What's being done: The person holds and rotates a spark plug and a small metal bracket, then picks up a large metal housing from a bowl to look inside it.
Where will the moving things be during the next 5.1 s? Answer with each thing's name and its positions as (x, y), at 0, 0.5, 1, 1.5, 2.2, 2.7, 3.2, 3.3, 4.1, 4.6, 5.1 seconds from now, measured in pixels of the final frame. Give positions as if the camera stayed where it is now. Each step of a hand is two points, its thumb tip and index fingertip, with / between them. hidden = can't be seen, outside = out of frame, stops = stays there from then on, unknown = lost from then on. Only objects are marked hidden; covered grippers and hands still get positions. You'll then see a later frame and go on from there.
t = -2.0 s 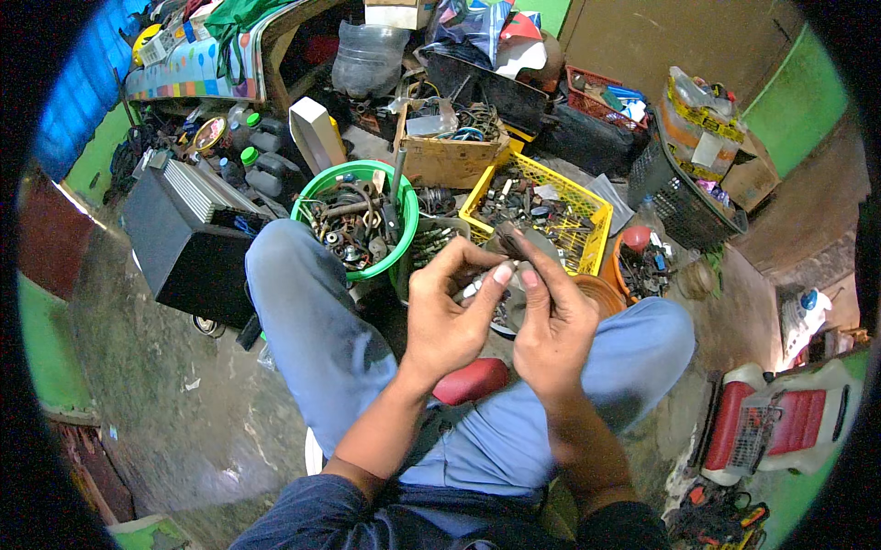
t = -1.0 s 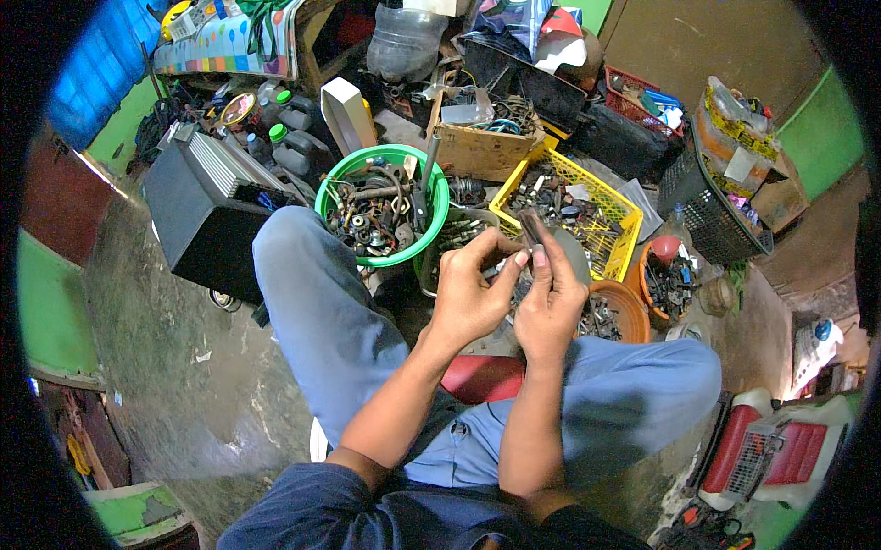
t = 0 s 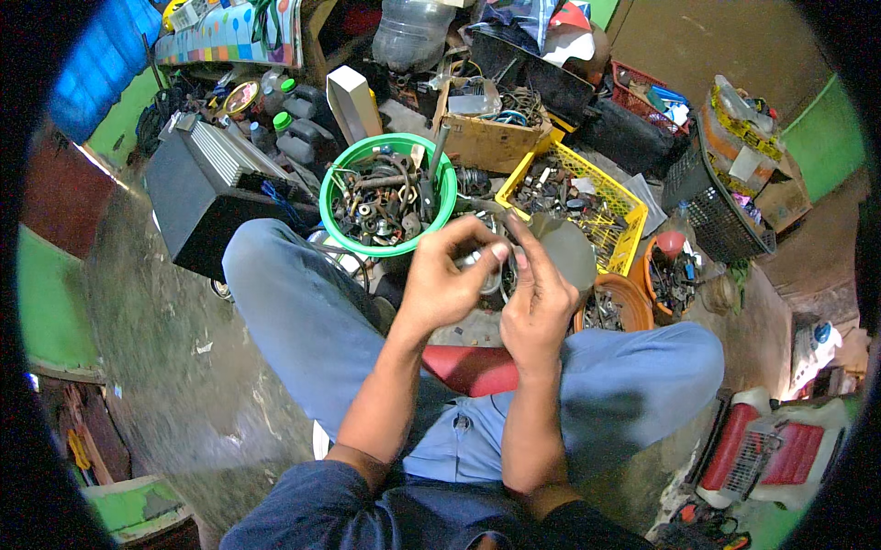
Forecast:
spark plug: (476, 256) (465, 244) (496, 252) (486, 261) (492, 243) (499, 250) (483, 259) (490, 274) (491, 268) (491, 268) (511, 261)
folded dark sandpaper piece: (507, 231) (533, 237) (535, 245) (524, 234) (562, 233) (543, 239) (515, 236) (519, 233) (522, 230) (521, 228) (556, 235)
right hand: (524, 260)/(518, 218) (542, 252)/(537, 220) (541, 260)/(542, 237) (535, 257)/(533, 215) (575, 243)/(566, 217) (554, 253)/(555, 231) (529, 261)/(529, 228) (532, 257)/(532, 225) (527, 259)/(530, 223) (533, 259)/(531, 222) (576, 259)/(573, 227)

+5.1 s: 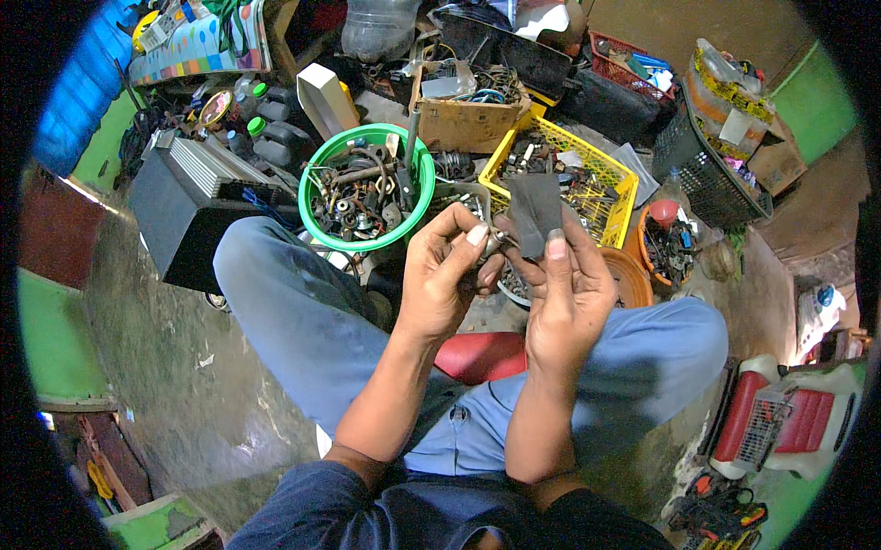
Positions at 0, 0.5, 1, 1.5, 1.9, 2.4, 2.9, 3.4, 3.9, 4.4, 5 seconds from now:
spark plug: (487, 245) (486, 257) (486, 266) (490, 276) (494, 278) (497, 257) (495, 244) (499, 237) (501, 240) (505, 244) (497, 234)
folded dark sandpaper piece: (534, 213) (539, 219) (538, 227) (525, 247) (528, 247) (531, 223) (525, 215) (507, 214) stops
left hand: (482, 226)/(478, 240) (480, 228)/(484, 245) (479, 225)/(500, 247) (479, 236)/(502, 259) (480, 239)/(504, 262) (493, 246)/(492, 253) (497, 236)/(491, 256) (497, 232)/(505, 254) (488, 224)/(507, 253) (492, 227)/(511, 256) (488, 226)/(504, 249)
right hand: (558, 237)/(553, 203) (563, 242)/(564, 206) (560, 250)/(565, 217) (561, 268)/(559, 230) (561, 267)/(560, 231) (543, 259)/(551, 225) (537, 256)/(545, 228) (533, 245)/(530, 218) stops

